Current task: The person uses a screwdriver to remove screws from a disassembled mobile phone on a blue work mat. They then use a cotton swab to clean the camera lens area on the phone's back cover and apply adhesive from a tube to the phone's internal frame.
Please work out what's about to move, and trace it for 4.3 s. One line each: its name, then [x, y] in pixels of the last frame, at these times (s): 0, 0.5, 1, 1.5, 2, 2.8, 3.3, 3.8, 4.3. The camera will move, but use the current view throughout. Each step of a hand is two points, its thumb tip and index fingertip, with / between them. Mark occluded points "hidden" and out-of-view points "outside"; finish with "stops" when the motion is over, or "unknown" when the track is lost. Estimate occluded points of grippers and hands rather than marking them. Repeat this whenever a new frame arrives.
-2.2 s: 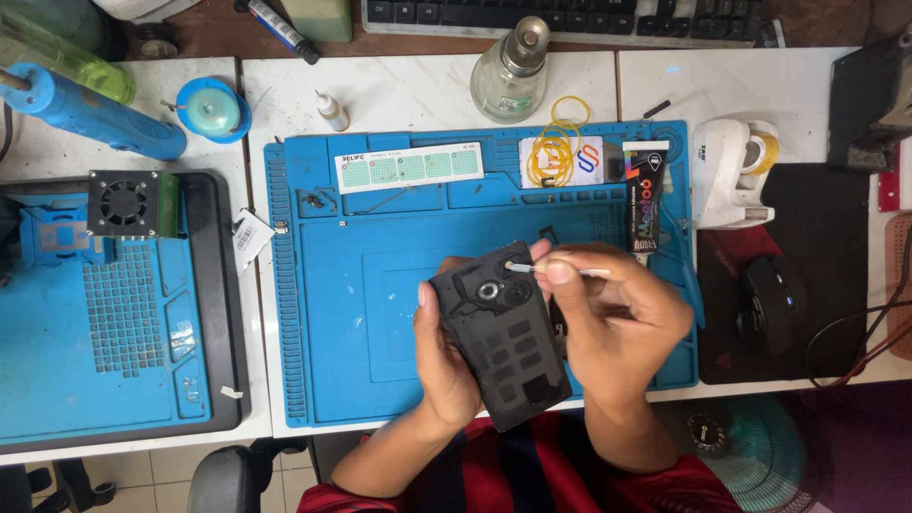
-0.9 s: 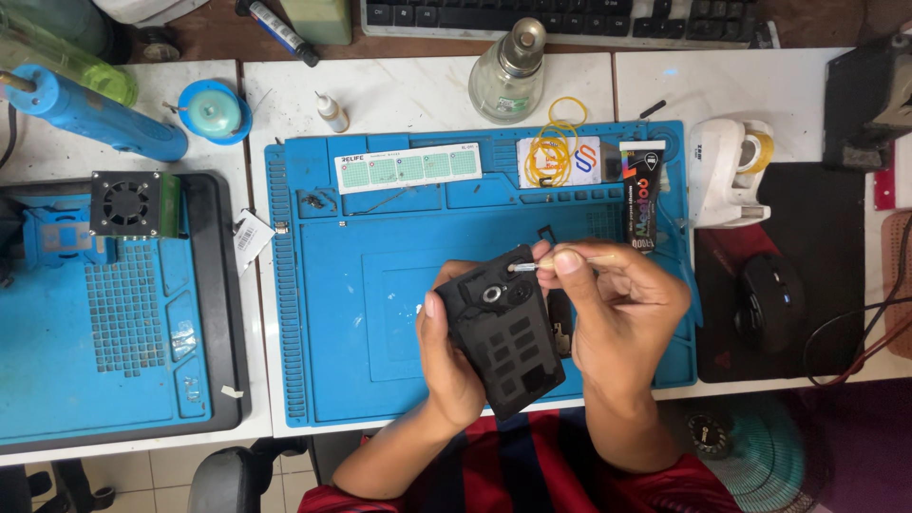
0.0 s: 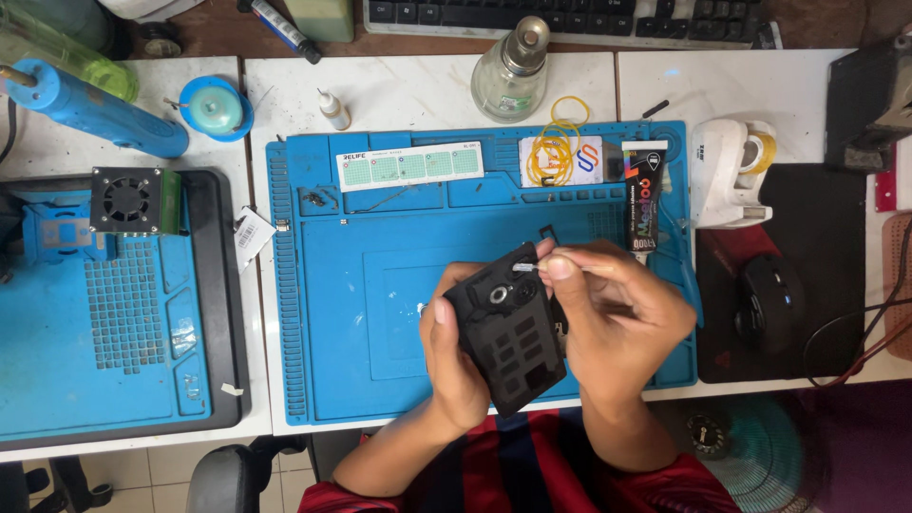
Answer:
thin white-tipped cleaning swab: [559, 266] [556, 270] [555, 266] [558, 269] [555, 269] [552, 270] [553, 271] [553, 269] [587, 262]
left hand: [429, 294]/[504, 279] [420, 289]/[504, 278] [418, 282]/[504, 271] [417, 282]/[504, 274] [416, 281]/[502, 270] [417, 284]/[502, 266] [418, 280]/[504, 262] [419, 273]/[502, 263] [414, 270]/[510, 250]
right hand: [555, 259]/[563, 250] [551, 263]/[559, 251] [551, 262]/[557, 248] [555, 262]/[559, 251] [552, 262]/[557, 252] [546, 263]/[557, 252] [546, 261]/[559, 252] [542, 260]/[554, 250] [613, 250]/[594, 247]

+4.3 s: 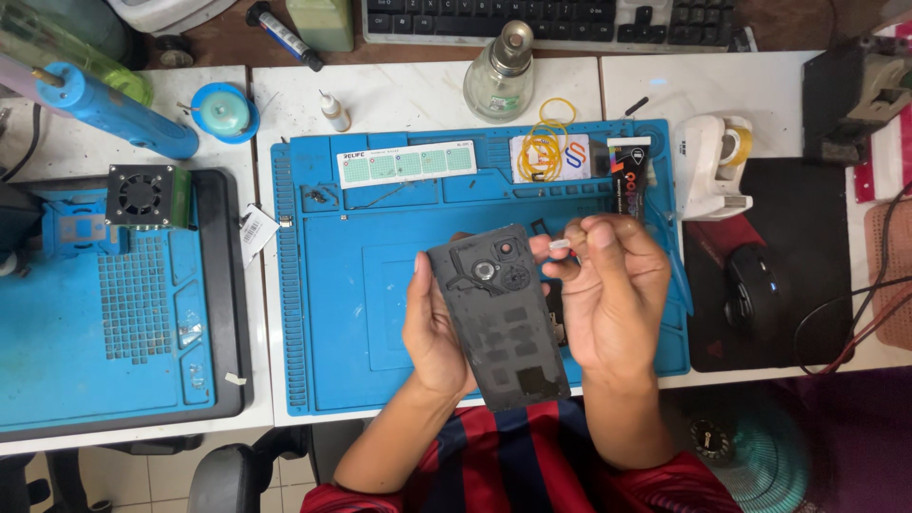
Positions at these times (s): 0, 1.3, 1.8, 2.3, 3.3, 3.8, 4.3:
black phone back cover: [497, 318] [495, 361] [454, 326] [445, 316] [530, 217] [462, 230] [457, 252]
thin white-tipped cleaning swab: [579, 242] [751, 204] hidden hidden hidden hidden hidden
left hand: [418, 254]/[507, 234] [411, 286]/[515, 268] [372, 275]/[464, 238] [360, 310]/[420, 212] [420, 355]/[402, 260] [417, 368]/[401, 270] outside
right hand: [602, 230]/[584, 228] [839, 145]/[827, 119] unknown

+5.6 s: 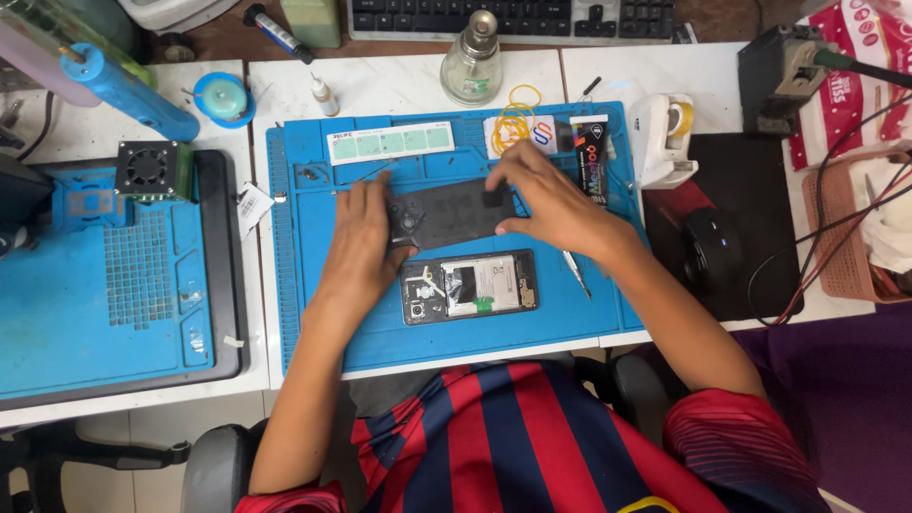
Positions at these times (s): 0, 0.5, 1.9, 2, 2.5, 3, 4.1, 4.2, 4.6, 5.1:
black adhesive tube: [593, 161] [593, 161] [600, 153] [572, 197] [499, 241] [492, 271] [499, 295] [496, 295] stops
left hand: [413, 257]/[388, 170] [387, 247]/[401, 185] [443, 262]/[437, 213] [460, 272]/[453, 227] [423, 269]/[413, 245] [413, 286]/[413, 269] [431, 330]/[419, 259] stops
right hand: [501, 233]/[494, 191] [524, 208]/[528, 197] [582, 179]/[614, 124] [526, 216]/[547, 155] [471, 250]/[475, 220] [448, 298]/[451, 265] [459, 292]/[473, 269] [459, 290]/[470, 267] stops

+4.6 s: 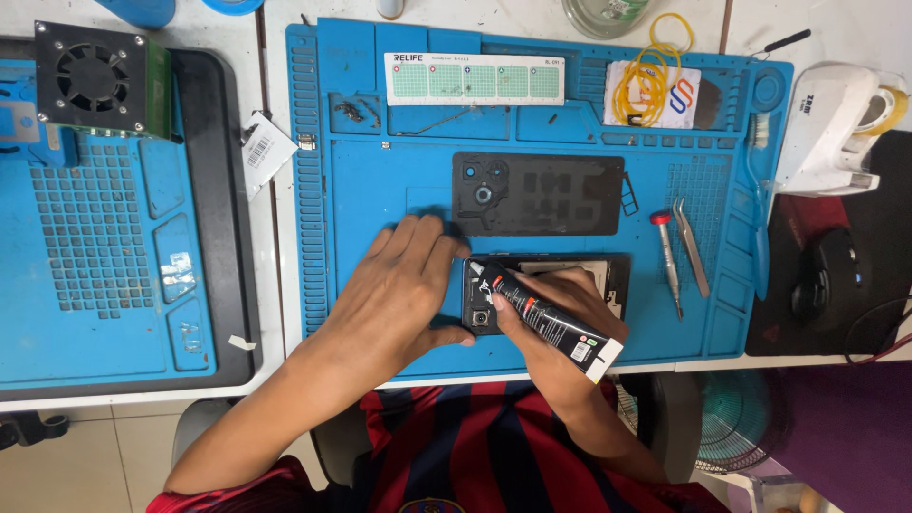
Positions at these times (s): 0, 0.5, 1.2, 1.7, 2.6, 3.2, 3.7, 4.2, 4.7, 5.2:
black adhesive tube: [550, 319] [548, 318] [548, 319] [554, 318] [571, 321] [574, 322] [580, 324] [588, 325] [595, 325] [600, 325]
right hand: [496, 297]/[519, 273] [497, 296]/[516, 270] [499, 294]/[519, 274] [505, 293]/[523, 274] [520, 293]/[535, 277] [523, 294]/[538, 277] [532, 293]/[548, 279] [539, 292]/[556, 283] [546, 292]/[561, 281] [551, 292]/[565, 280]

